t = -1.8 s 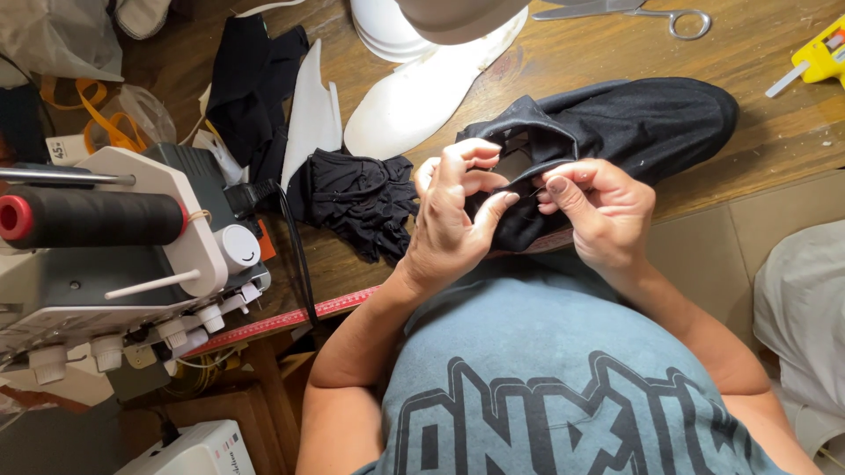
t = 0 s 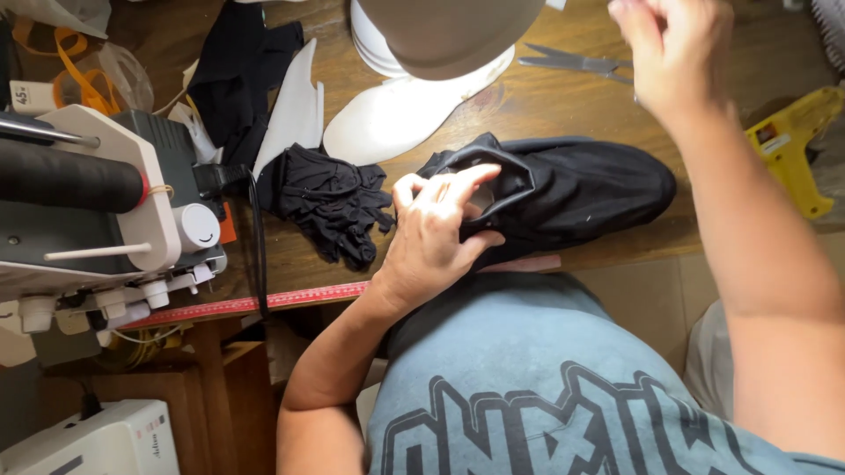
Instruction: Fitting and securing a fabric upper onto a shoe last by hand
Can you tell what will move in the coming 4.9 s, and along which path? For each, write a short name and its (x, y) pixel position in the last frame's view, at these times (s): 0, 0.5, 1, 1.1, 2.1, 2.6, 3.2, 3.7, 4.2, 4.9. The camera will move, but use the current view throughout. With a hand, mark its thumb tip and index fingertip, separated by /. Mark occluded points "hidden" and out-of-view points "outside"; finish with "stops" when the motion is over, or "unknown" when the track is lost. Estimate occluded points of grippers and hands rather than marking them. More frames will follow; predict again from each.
straight metal pin: hidden hidden hidden hidden (523, 247) (521, 244) (516, 225) (513, 209) hidden hidden
left hand: (497, 241)/(498, 175) (493, 236)/(488, 175) (497, 237)/(489, 179) (496, 239)/(489, 182) (493, 245)/(506, 170) (496, 243)/(525, 175) (494, 243)/(489, 225) (482, 233)/(507, 192) (486, 229)/(504, 197) (482, 241)/(512, 186)

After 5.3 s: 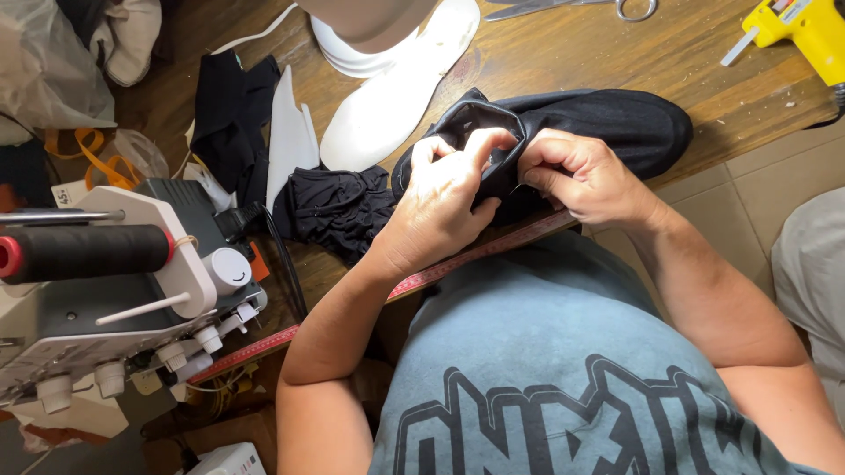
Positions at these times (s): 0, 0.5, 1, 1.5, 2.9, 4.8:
shoe last covered in black fabric: (544, 135) (547, 136) (541, 145) (548, 144) (514, 169) (521, 147)
left hand: (495, 210)/(512, 138) (500, 197)/(514, 157) (475, 197)/(469, 138) (447, 165)/(450, 160) (475, 150)/(468, 159) (524, 165)/(505, 163)
right hand: (519, 172)/(522, 175) (503, 180)/(499, 181) (534, 158)/(532, 152) (606, 188)/(630, 102) (535, 133)/(542, 137) outside/(582, 1)

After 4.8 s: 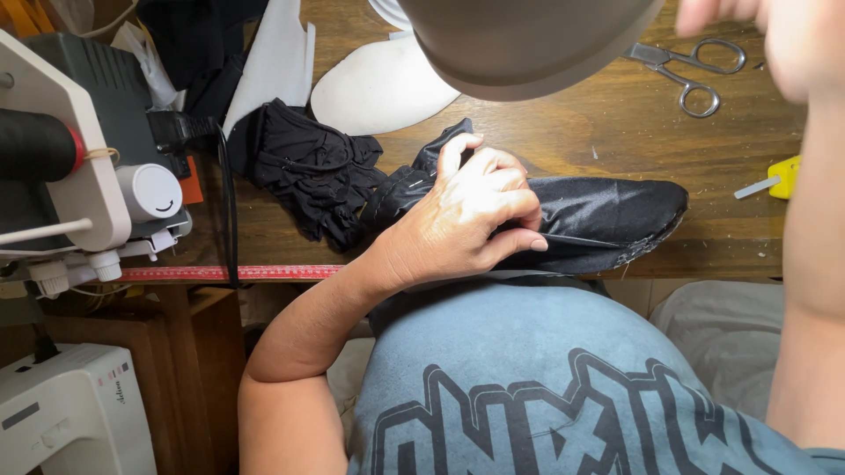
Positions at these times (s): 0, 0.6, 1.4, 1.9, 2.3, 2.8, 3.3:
left hand: (546, 242)/(527, 228) (547, 219)/(556, 220) (560, 227)/(552, 221) stops
right hand: (796, 8)/(678, 88) (611, 217)/(612, 224) (603, 213)/(608, 214) (604, 196)/(607, 209) (602, 194)/(611, 203) (597, 194)/(606, 204) (591, 200)/(600, 211)

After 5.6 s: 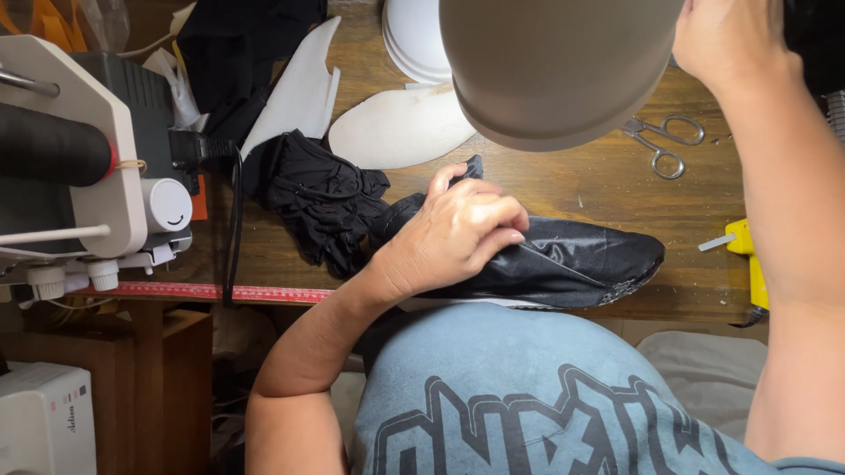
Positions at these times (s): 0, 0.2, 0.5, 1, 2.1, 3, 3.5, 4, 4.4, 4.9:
shoe last covered in black fabric: (531, 257) (530, 260) (526, 260) (525, 263) (529, 274) stops
left hand: (520, 236)/(513, 227) (515, 223)/(517, 216) (502, 218)/(505, 216) (511, 247)/(501, 234) (545, 257)/(516, 246) (534, 248)/(535, 250) (525, 248)/(535, 244) (529, 245)/(526, 244) (527, 244)/(541, 242) (528, 251)/(537, 264)
right hand: (702, 3)/(698, 11) (686, 5)/(680, 17) (652, 22)/(643, 34) (666, 62)/(646, 77) (584, 260)/(597, 258) (588, 251)/(605, 250) (578, 247)/(593, 247) (572, 243)/(583, 246) (566, 252)/(577, 250) (594, 252)/(575, 253)

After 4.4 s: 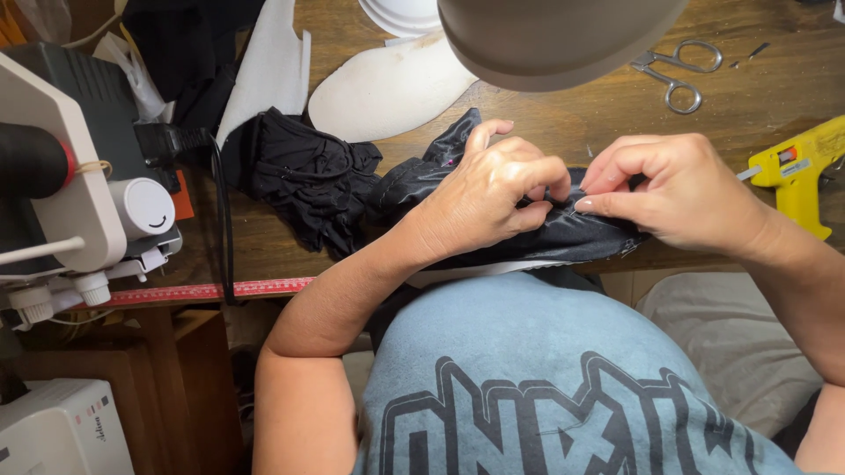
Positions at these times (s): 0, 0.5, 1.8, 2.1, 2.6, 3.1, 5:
shoe last covered in black fabric: (541, 235) (540, 239) (519, 226) (524, 233) (518, 217) (525, 226) (545, 224)
straight metal pin: (570, 211) (574, 216) hidden hidden hidden hidden (574, 242)
left hand: (539, 205)/(555, 201) (541, 212)/(552, 225) (504, 174)/(491, 180) (513, 212)/(491, 193) (495, 240)/(473, 243) (517, 203)/(511, 186) (510, 205)/(501, 195)
right hand: (582, 208)/(594, 205) (612, 205)/(592, 208) (556, 197)/(551, 191) (547, 200)/(543, 196) (543, 204)/(542, 195) (545, 225)/(551, 222) outside

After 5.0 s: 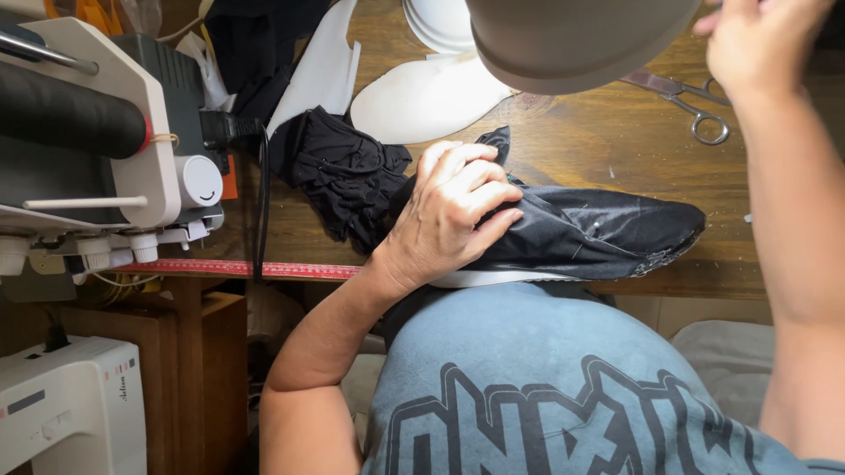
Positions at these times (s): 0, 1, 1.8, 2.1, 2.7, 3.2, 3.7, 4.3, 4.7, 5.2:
shoe last covered in black fabric: (552, 231) (534, 235) stops
straight metal pin: hidden (544, 209) (551, 209) (562, 216) (592, 233) (559, 247) (568, 229) (550, 221) (546, 211) (553, 211)
left hand: (520, 210)/(513, 200) (524, 217)/(517, 208) (539, 199)/(529, 202) (539, 200)/(530, 203) (532, 226)/(526, 212) (531, 207)/(515, 206) (536, 204)/(501, 191) (529, 201)/(526, 199) (533, 205)/(526, 206) (532, 203)/(532, 201)
right hand: outside/(708, 4) (564, 203)/(567, 209) (586, 198)/(579, 215) (569, 209)/(574, 232) (607, 216)/(610, 220) (582, 240)/(582, 243) (588, 227)/(591, 225) (562, 213)/(568, 219) (566, 205)/(569, 214) (566, 201)/(570, 207)

